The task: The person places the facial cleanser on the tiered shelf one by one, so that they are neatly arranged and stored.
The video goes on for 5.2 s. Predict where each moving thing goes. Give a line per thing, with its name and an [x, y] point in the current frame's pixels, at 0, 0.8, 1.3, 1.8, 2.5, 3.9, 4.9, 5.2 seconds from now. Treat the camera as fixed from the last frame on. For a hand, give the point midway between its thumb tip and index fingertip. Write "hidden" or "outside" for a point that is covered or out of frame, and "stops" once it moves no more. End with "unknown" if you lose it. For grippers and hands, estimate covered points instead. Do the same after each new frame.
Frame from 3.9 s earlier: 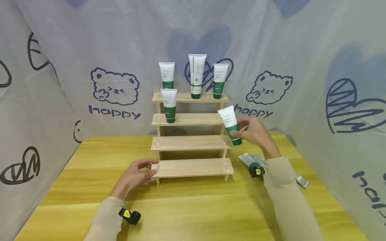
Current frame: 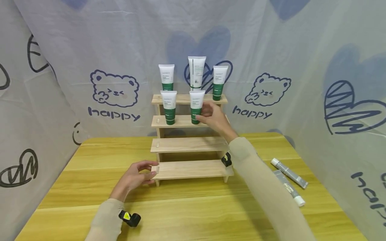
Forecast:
white and green cleanser tube: [249, 164] [249, 164] [249, 164] [249, 164] [250, 166] [252, 160] [251, 136] [247, 128]
right hand: [197, 111] [233, 133] [240, 151] [247, 160] [247, 168] [248, 158] [246, 135] [244, 127]

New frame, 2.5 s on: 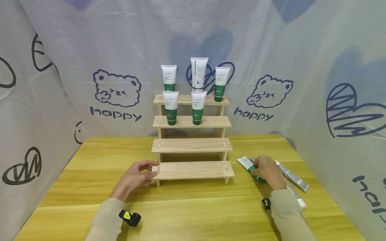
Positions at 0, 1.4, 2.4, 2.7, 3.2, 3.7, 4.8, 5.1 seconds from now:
white and green cleanser tube: [251, 168] [253, 162] [251, 138] [248, 130] [244, 119] [237, 110] [223, 109] [223, 108]
right hand: [248, 169] [249, 160] [247, 137] [245, 129] [241, 119] [236, 110] [222, 108] [221, 108]

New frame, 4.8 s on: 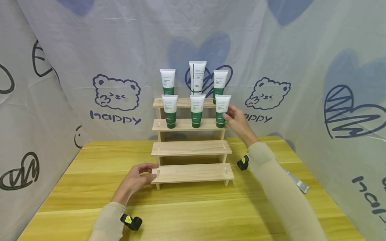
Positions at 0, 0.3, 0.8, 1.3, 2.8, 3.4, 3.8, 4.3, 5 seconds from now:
right hand: [221, 110] [220, 110] [220, 110] [222, 110] [235, 132] [255, 155] [260, 163] [260, 165] [261, 170]

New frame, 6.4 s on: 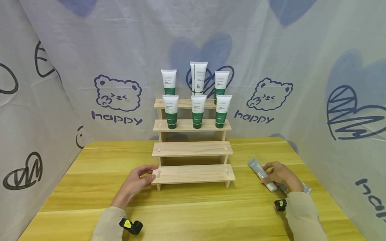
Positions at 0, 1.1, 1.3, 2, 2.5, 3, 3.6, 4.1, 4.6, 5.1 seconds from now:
gray tube with white cap: [262, 175] [258, 166] [257, 164] [254, 156] [248, 146] [232, 139] [220, 136] [209, 136] [201, 135] [194, 135]
right hand: [258, 172] [255, 166] [255, 165] [251, 157] [245, 146] [231, 141] [219, 139] [209, 138] [200, 136] [194, 136]

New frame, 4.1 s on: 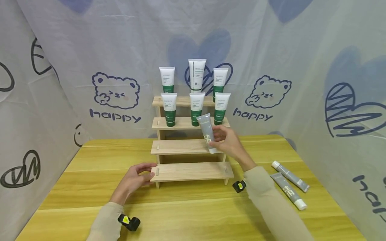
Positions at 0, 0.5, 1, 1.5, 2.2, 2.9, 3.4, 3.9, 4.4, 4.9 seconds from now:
gray tube with white cap: [207, 133] [199, 132] [193, 132] [188, 133] stops
right hand: [208, 135] [199, 134] [192, 134] [188, 135] [186, 135] [185, 135] [191, 137] [214, 141] [232, 145] [252, 156]

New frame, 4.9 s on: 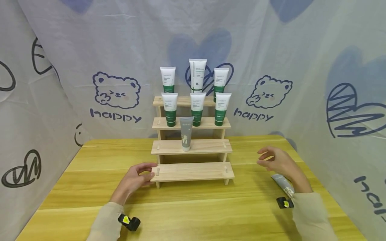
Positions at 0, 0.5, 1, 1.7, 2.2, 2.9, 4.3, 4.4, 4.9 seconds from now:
gray tube with white cap: [285, 186] [285, 186] [285, 186] [285, 186] [289, 190] [280, 187] [236, 137] [233, 135] [222, 132]
right hand: [252, 156] [270, 167] [281, 176] [283, 183] [281, 183] [273, 179] [234, 133] [232, 132] [222, 129]

